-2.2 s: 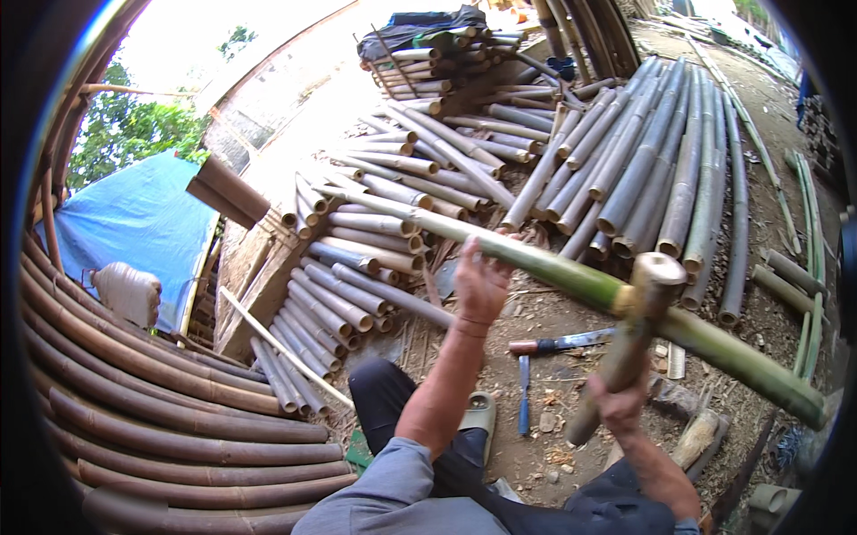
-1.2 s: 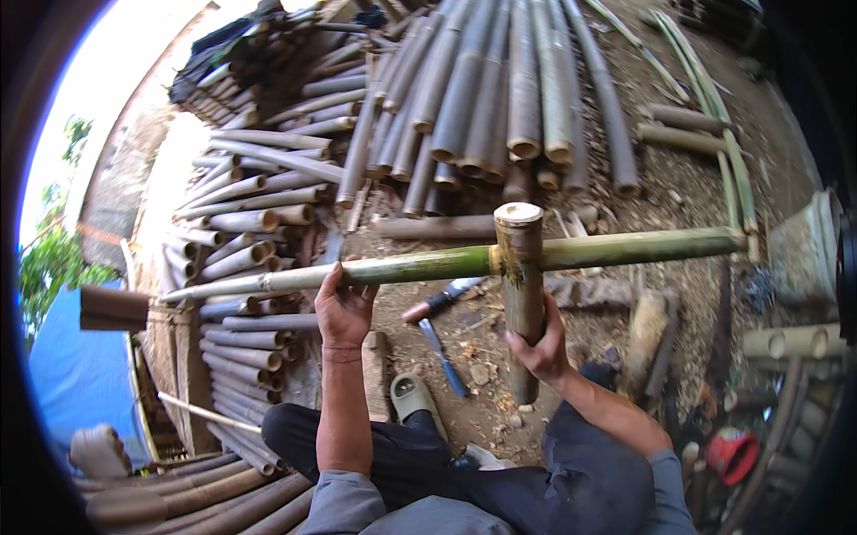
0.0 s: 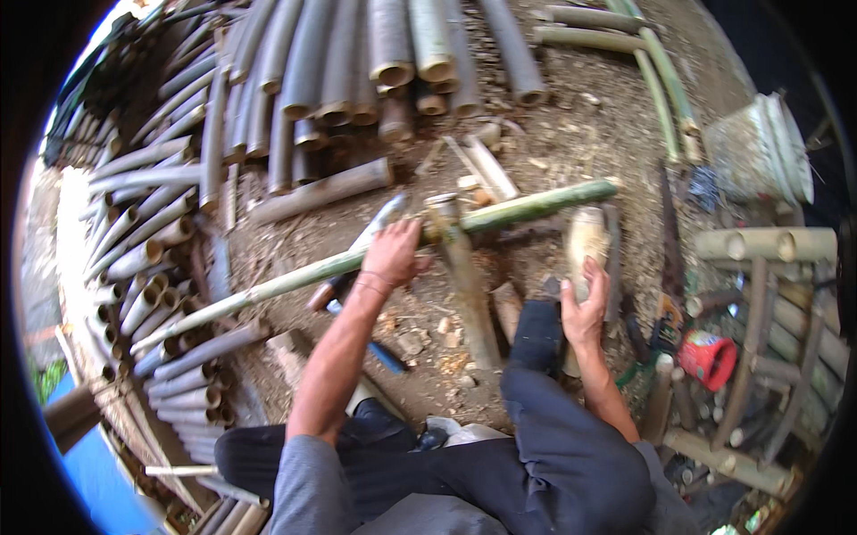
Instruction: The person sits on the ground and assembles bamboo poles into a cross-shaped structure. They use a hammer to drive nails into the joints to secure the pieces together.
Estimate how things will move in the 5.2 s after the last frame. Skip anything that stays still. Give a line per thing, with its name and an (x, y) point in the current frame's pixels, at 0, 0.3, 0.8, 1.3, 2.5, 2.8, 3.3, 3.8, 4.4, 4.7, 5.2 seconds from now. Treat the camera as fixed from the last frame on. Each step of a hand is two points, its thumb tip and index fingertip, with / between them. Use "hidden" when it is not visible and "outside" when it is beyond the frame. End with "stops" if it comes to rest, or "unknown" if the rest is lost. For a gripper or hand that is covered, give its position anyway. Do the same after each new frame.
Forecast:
blue-handled claw hammer: hidden hidden (551, 320) (554, 319) (513, 253) (508, 263) (536, 264) (539, 312) (538, 300) (529, 284) (545, 295)
left hand: (427, 256)/(417, 224) (432, 250)/(427, 221) (392, 254)/(381, 217) (407, 255)/(397, 227) (440, 248)/(426, 228) (456, 260)/(426, 232) (466, 258)/(429, 232) (466, 257)/(431, 231) (464, 260)/(428, 234) (465, 255)/(428, 232) (459, 259)/(426, 221)
right hand: (564, 287)/(589, 261) (618, 342)/(636, 330) (566, 345)/(581, 326) (556, 338)/(565, 331) (519, 267)/(510, 254) (516, 290)/(517, 263) (525, 301)/(523, 279) (519, 305)/(521, 301) (511, 296)/(519, 294) (511, 287)/(525, 291) (542, 320)/(549, 324)

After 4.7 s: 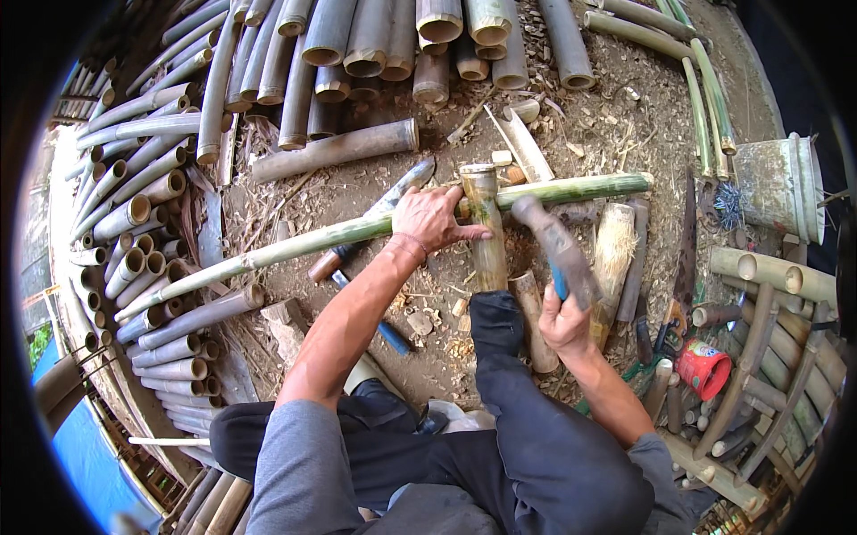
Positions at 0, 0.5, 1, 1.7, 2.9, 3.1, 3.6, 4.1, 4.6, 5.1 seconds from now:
cross-shaped bamboo assembly: (462, 206) (456, 200) (465, 189) (507, 190) (464, 264) (476, 263) (463, 232) (477, 243) (493, 235) (488, 235)
thick frayed wooden club: (611, 265) (611, 265) (611, 265) (611, 265) (608, 326) (609, 359) stops
short tan bamboo offcut: (534, 322) (534, 322) (534, 322) (534, 322) (534, 322) (534, 322) (562, 320) (576, 371) stops
short gray bamboo tube: (635, 262) (635, 262) (635, 262) (635, 262) (635, 262) (635, 262) (635, 262) (633, 267) (630, 344) (633, 350)
left hand: (491, 238)/(449, 207) (482, 240)/(448, 194) (413, 231)/(408, 201) (397, 316)/(394, 251) (427, 287)/(437, 261) (429, 283)/(438, 260) (429, 262)/(432, 232) (441, 272)/(443, 242) (458, 260)/(463, 230) (442, 392)/(442, 387)
right hand: (541, 279)/(554, 285) (562, 315)/(567, 318) (577, 381)/(590, 380) (596, 381)/(612, 378) (593, 398)/(609, 377) (601, 412)/(618, 388) (549, 343)/(575, 320) (617, 310)/(643, 301) (621, 382)/(639, 365) (612, 394)/(614, 387)

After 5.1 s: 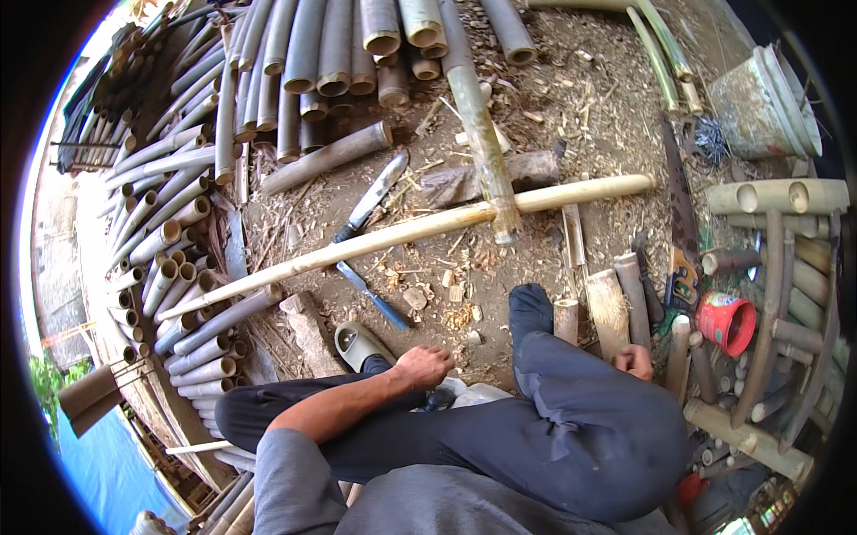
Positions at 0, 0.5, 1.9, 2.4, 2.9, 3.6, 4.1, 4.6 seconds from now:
cross-shaped bamboo assembly: (475, 213) (475, 213) (489, 209) (486, 207) (493, 214) (502, 218) stops
blue-handled claw hammer: hidden hidden (583, 294) (542, 261) (598, 253) (556, 248) (591, 273) (566, 272)
left hand: (447, 367)/(447, 362) (433, 264)/(430, 259) (495, 215)/(491, 206) (494, 209)/(490, 202) (499, 213)/(493, 210) (526, 202)/(519, 197) (510, 229)/(508, 219) (510, 230)/(511, 222)
right hand: (626, 358)/(627, 351) (578, 367)/(592, 348) (580, 325)/(579, 309) (545, 280)/(549, 264) (578, 272)/(570, 268) (531, 260)/(543, 259) (570, 301)/(576, 292) (560, 294)/(563, 283)

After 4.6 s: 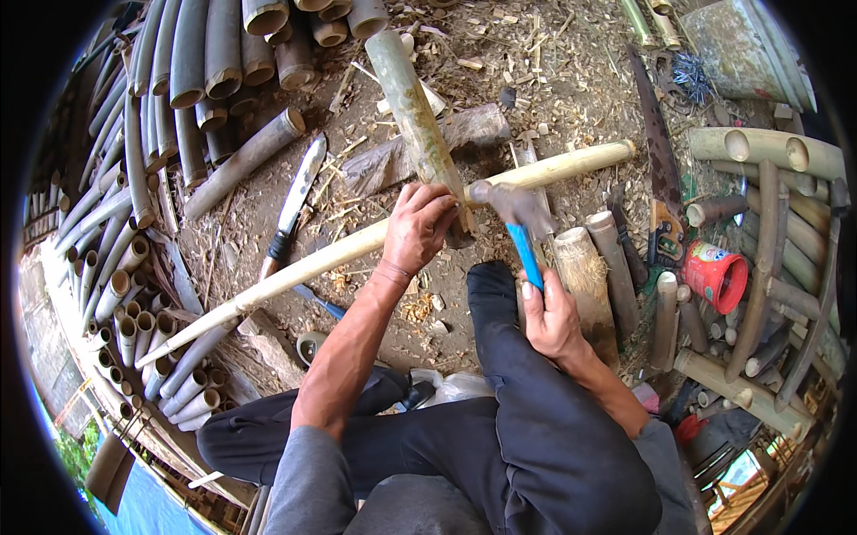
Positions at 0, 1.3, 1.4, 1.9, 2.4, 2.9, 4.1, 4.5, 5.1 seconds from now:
cross-shaped bamboo assembly: (439, 206) (397, 151) (395, 151) (400, 158) (405, 152) (400, 158) (395, 160) (417, 178) (413, 201)
blue-handled claw hammer: (528, 257) (534, 231) (532, 229) (496, 190) (495, 171) (541, 152) (533, 223) (521, 244) (503, 292)
left hand: (454, 211)/(454, 201) (396, 172)/(381, 149) (396, 167)/(377, 143) (411, 180)/(377, 163) (413, 174)/(376, 157) (410, 178)/(374, 160) (398, 65)/(384, 71) (435, 81)/(398, 71) (440, 227)/(433, 178)
right hand: (524, 285)/(526, 269) (527, 261)/(526, 250) (525, 259)/(525, 247) (493, 215)/(495, 201) (498, 197)/(506, 198) (521, 180)/(522, 190) (536, 229)/(518, 244) (518, 246)/(511, 275) (484, 290)/(516, 191)

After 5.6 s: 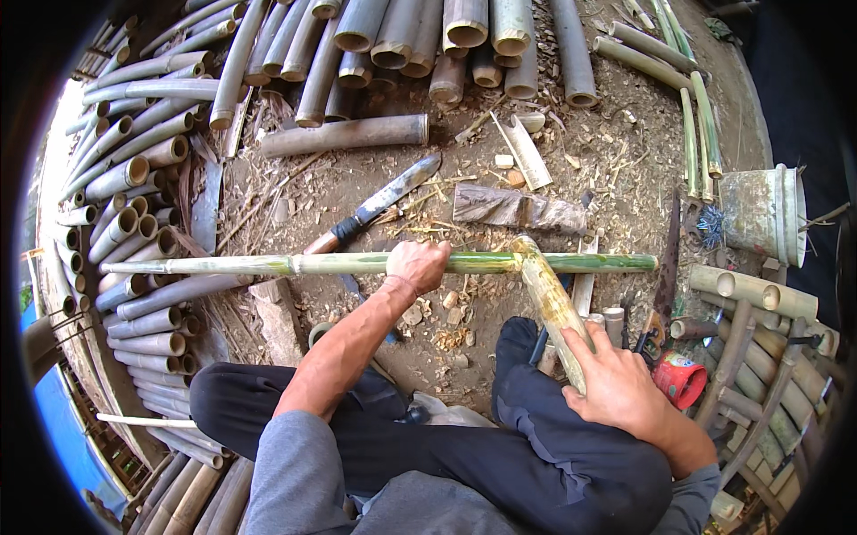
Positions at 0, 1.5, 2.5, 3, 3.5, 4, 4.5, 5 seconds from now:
cross-shaped bamboo assembly: (495, 262) (458, 148) (576, 201) (569, 226) (605, 192) (593, 244) (585, 318) (527, 307)
left hand: (439, 259)/(434, 256) (339, 180)/(336, 158) (237, 238)/(218, 230) (228, 255)/(203, 252) unknown
right hand: (574, 394)/(575, 339) (496, 383)/(493, 317) (592, 379)/(578, 345) (557, 353)/(560, 329) (605, 356)/(583, 342) (771, 331)/(750, 283) (706, 258)/(707, 189) (557, 229)/(575, 188)

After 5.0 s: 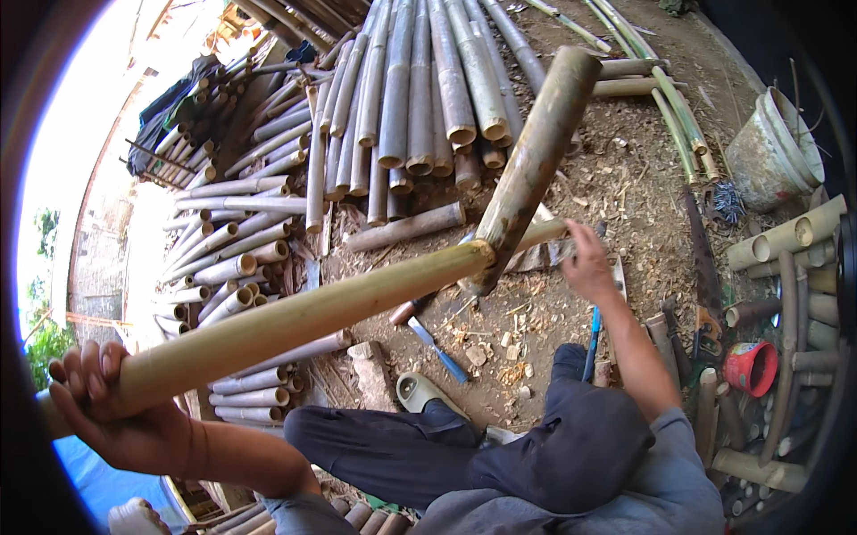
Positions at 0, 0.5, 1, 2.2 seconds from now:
cross-shaped bamboo assembly: (458, 262) (361, 349) (303, 401) (256, 368)
blue-handled chisel: (438, 350) (438, 350) (438, 350) (464, 306)
right hand: (569, 256)/(571, 220) (676, 355)/(685, 339) (538, 238)/(523, 217) (471, 312)/(472, 301)

